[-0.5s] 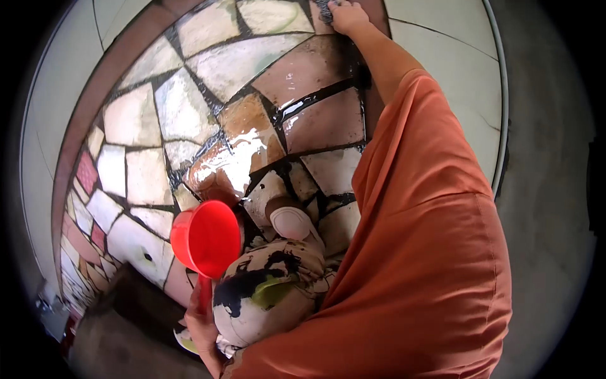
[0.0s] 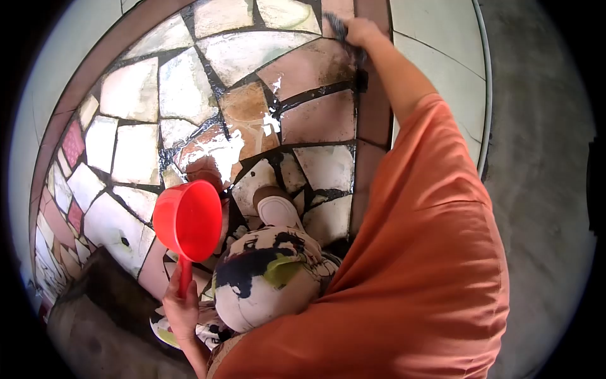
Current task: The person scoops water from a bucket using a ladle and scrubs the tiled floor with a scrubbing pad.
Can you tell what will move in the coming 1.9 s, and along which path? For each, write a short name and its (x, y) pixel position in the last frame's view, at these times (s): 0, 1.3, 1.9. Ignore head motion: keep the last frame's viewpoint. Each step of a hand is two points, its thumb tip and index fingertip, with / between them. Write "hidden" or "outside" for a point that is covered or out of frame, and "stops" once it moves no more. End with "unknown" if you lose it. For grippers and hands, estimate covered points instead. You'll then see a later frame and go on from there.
red plastic ladle: (187, 226) (187, 216) (175, 220)
gray scrubbing pad: (341, 31) (299, 87) (272, 42)
left hand: (191, 285)/(179, 265) (187, 277)/(176, 258) (177, 285)/(164, 266)
right hand: (347, 40)/(348, 39) (300, 106)/(306, 87) (278, 45)/(285, 36)

